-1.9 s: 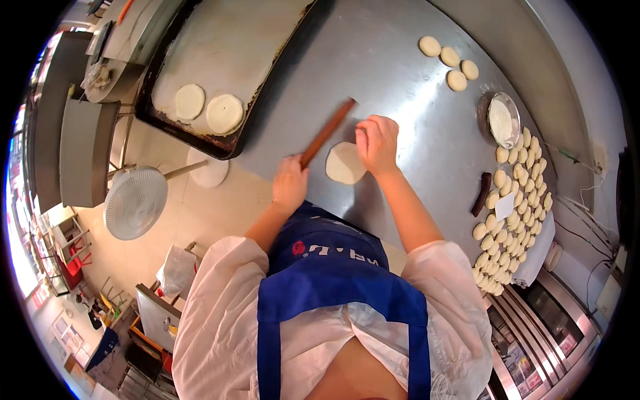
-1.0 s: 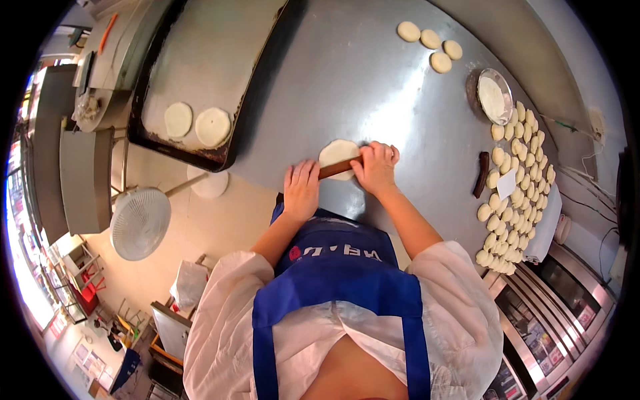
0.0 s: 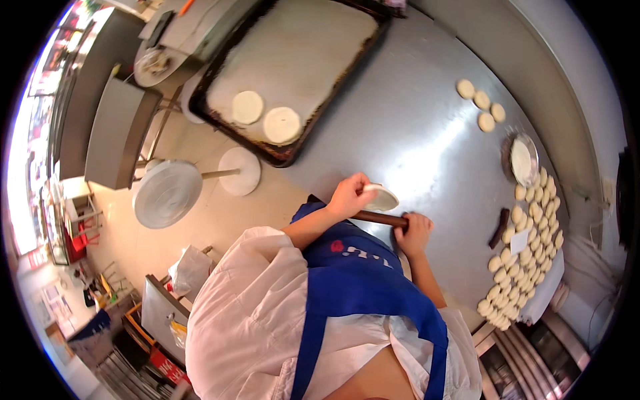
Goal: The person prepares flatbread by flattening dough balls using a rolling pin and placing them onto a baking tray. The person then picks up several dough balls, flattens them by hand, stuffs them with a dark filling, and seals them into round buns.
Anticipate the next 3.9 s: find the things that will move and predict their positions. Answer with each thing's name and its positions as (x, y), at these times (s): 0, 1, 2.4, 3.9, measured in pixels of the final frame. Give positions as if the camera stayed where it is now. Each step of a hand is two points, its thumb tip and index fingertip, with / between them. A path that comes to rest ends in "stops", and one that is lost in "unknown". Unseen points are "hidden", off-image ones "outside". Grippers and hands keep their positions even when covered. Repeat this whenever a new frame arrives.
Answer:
wooden rolling pin: (384, 219) (399, 203) (382, 197) (363, 159)
round piece of dough: (380, 197) (230, 92) stops
left hand: (370, 190)/(367, 188) (228, 83)/(225, 79) (369, 198)/(388, 179) (350, 179)/(352, 160)
right hand: (400, 226)/(406, 217) (407, 227)/(416, 221) (459, 111)/(465, 108) (506, 165)/(505, 165)

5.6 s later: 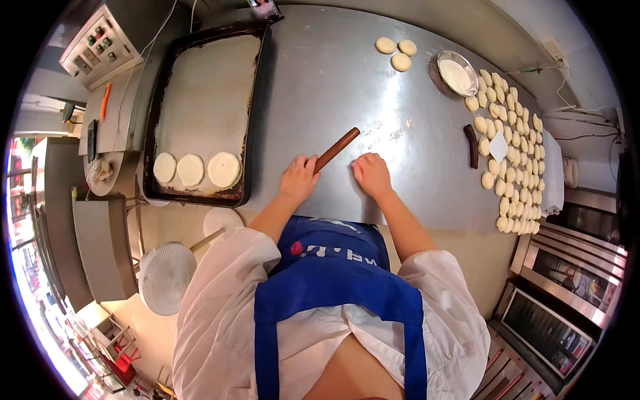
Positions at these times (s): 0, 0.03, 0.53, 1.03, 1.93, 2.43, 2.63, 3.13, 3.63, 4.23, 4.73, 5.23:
wooden rolling pin: (329, 154) (329, 153) (324, 155) (322, 155) (369, 157) (365, 157) (370, 187) (368, 186) (320, 171) (358, 178) (362, 174) (367, 212)
left hand: (318, 175)/(314, 157) (317, 175)/(314, 157) (314, 177)/(310, 160) (308, 186)/(303, 166) (348, 155)/(341, 126) (353, 149)/(353, 134) (359, 174)/(357, 158) (348, 193)/(337, 172) (312, 199)/(304, 188) (337, 186)/(337, 168) (357, 163)/(358, 147) (367, 175)/(357, 165)
right hand: (356, 164)/(360, 160) (352, 166)/(357, 163) (342, 175)/(351, 146) (338, 165)/(348, 137) (375, 144)/(385, 135) (374, 147)/(385, 128) (372, 195)/(378, 177) (373, 184)/(376, 176) (345, 166)/(352, 166) (363, 180)/(374, 170) (373, 172)/(385, 156) (380, 214)/(382, 206)

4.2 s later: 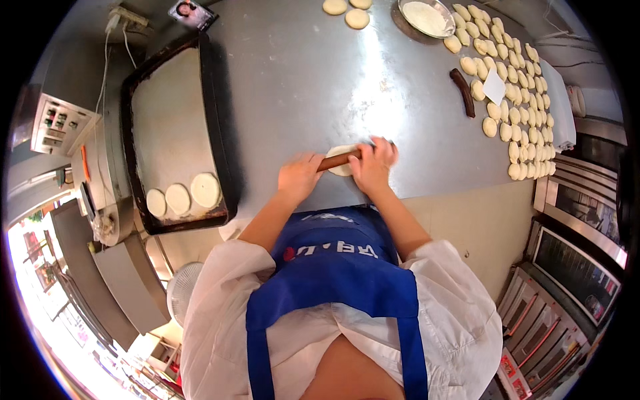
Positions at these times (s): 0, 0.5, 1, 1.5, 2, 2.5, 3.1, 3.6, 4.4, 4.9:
wooden rolling pin: (345, 158) (349, 152) (363, 191) (311, 140) (290, 168) (328, 150) (336, 142) (347, 170) (326, 148) (343, 168)
round piece of dough: (344, 160) (346, 158) (356, 157) (330, 146) (330, 147) (330, 148) (333, 145) (336, 145) (321, 146) (325, 144)
left hand: (325, 171)/(320, 152) (341, 141)/(339, 124) (351, 155)/(339, 145) (318, 176)/(303, 167) (297, 193)/(285, 186) (314, 156)/(299, 135) (324, 149)/(313, 126) (331, 148)/(324, 145) (312, 155)/(296, 133) (327, 137)/(321, 131)
right hand: (351, 158)/(361, 146) (359, 148)/(369, 128) (378, 191)/(378, 182) (328, 131)/(333, 121) (305, 143)/(310, 127) (342, 135)/(349, 127) (354, 132)/(360, 108) (364, 169)/(363, 156) (342, 146)/(344, 120) (362, 168)/(360, 151)

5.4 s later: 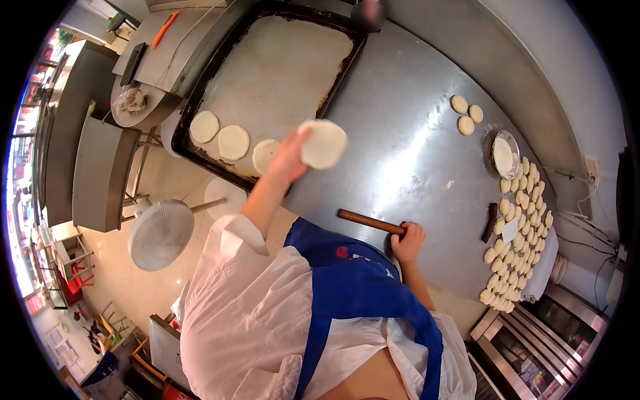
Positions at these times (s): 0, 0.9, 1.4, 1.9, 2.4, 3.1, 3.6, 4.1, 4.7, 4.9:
wooden rolling pin: (378, 224) (381, 218) (368, 206) (373, 178) (372, 177) (367, 169) (381, 216) (381, 216) (371, 236) (374, 244)
round piece of dough: (322, 144) (288, 112) stops
round piece of dough: (466, 125) (466, 125) (455, 122) (394, 211) (390, 211) (383, 211) (388, 212) (388, 208) (394, 219) (389, 215)
left hand: (310, 129)/(316, 128) (364, 216)/(376, 199) (354, 218)/(359, 202) (354, 191)/(359, 175) (353, 190)/(358, 173) (340, 190)/(344, 172) (365, 214)/(372, 191) (363, 222)/(372, 198) (389, 217)/(388, 207) (381, 212)/(375, 196)
right hand: (399, 233)/(405, 227) (432, 179)/(440, 174) (448, 123)/(455, 119) (395, 200)/(394, 196) (370, 202)/(377, 201) (371, 185)/(390, 169) (391, 218)/(401, 213) (390, 226)/(405, 210) (387, 242)/(393, 234) (389, 248)/(393, 240)

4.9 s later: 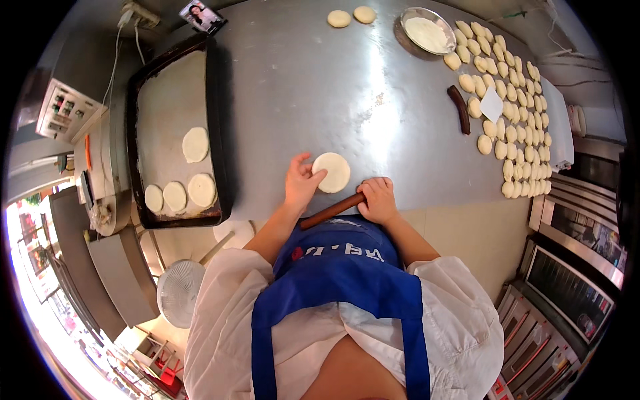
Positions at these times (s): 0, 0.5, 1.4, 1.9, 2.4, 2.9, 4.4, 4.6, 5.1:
wooden rolling pin: (343, 205) (293, 165) (333, 161) (331, 154) (339, 196) (347, 191) (335, 186) (309, 150) (298, 130)
round piece of dough: (330, 172) (324, 177) (330, 171) (330, 171) (332, 171) (215, 111) (192, 102) stops
round piece of dough: (339, 18) (339, 18) (339, 18) (339, 18) (339, 18) (339, 18) (333, 30) (327, 106) (327, 128)
left hand: (326, 173)/(315, 160) (297, 194)/(286, 185) (319, 154)/(304, 128) (317, 149)/(308, 126) (337, 172)/(332, 167) (198, 109)/(213, 100) (314, 199)/(318, 183) (295, 173)/(291, 157) (283, 153)/(279, 136)
right hand: (362, 200)/(360, 190) (310, 165)/(317, 160) (347, 147)/(356, 135) (344, 144)/(351, 123) (362, 192)/(362, 180) (368, 191)/(370, 182) (336, 37)/(340, 31) (334, 111)/(333, 99) (323, 167)/(329, 164)

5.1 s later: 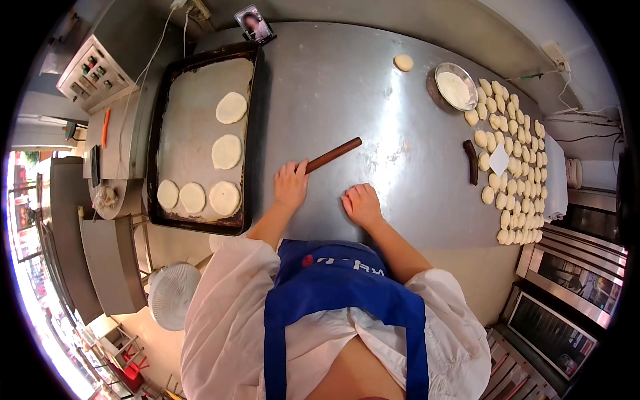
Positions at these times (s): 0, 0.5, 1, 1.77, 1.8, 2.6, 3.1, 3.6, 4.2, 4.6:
wooden rolling pin: (325, 159) (323, 171) (332, 168) (353, 211) (355, 207) (362, 234) (343, 215) (345, 210) (354, 231) (357, 227)
round piece of dough: (358, 163) (355, 183) (351, 204) (356, 196) (357, 197) (365, 205) (342, 202) (345, 197) (278, 146) (241, 71)
left hand: (307, 178)/(306, 161) (307, 193)/(303, 177) (316, 195)/(314, 178) (338, 227)/(338, 200) (338, 224)/(338, 197) (363, 190)/(361, 188) (329, 226)/(324, 202) (343, 195)/(335, 184) (267, 131)/(270, 129) (229, 61)/(235, 58)
right hand: (343, 198)/(349, 196) (335, 191)/(342, 167) (331, 188)/(338, 163) (366, 217)/(374, 195) (366, 216)/(374, 194) (381, 236)/(383, 227) (360, 231)/(365, 209) (363, 218)/(367, 195) (374, 230)/(376, 221) (376, 232)/(381, 222)

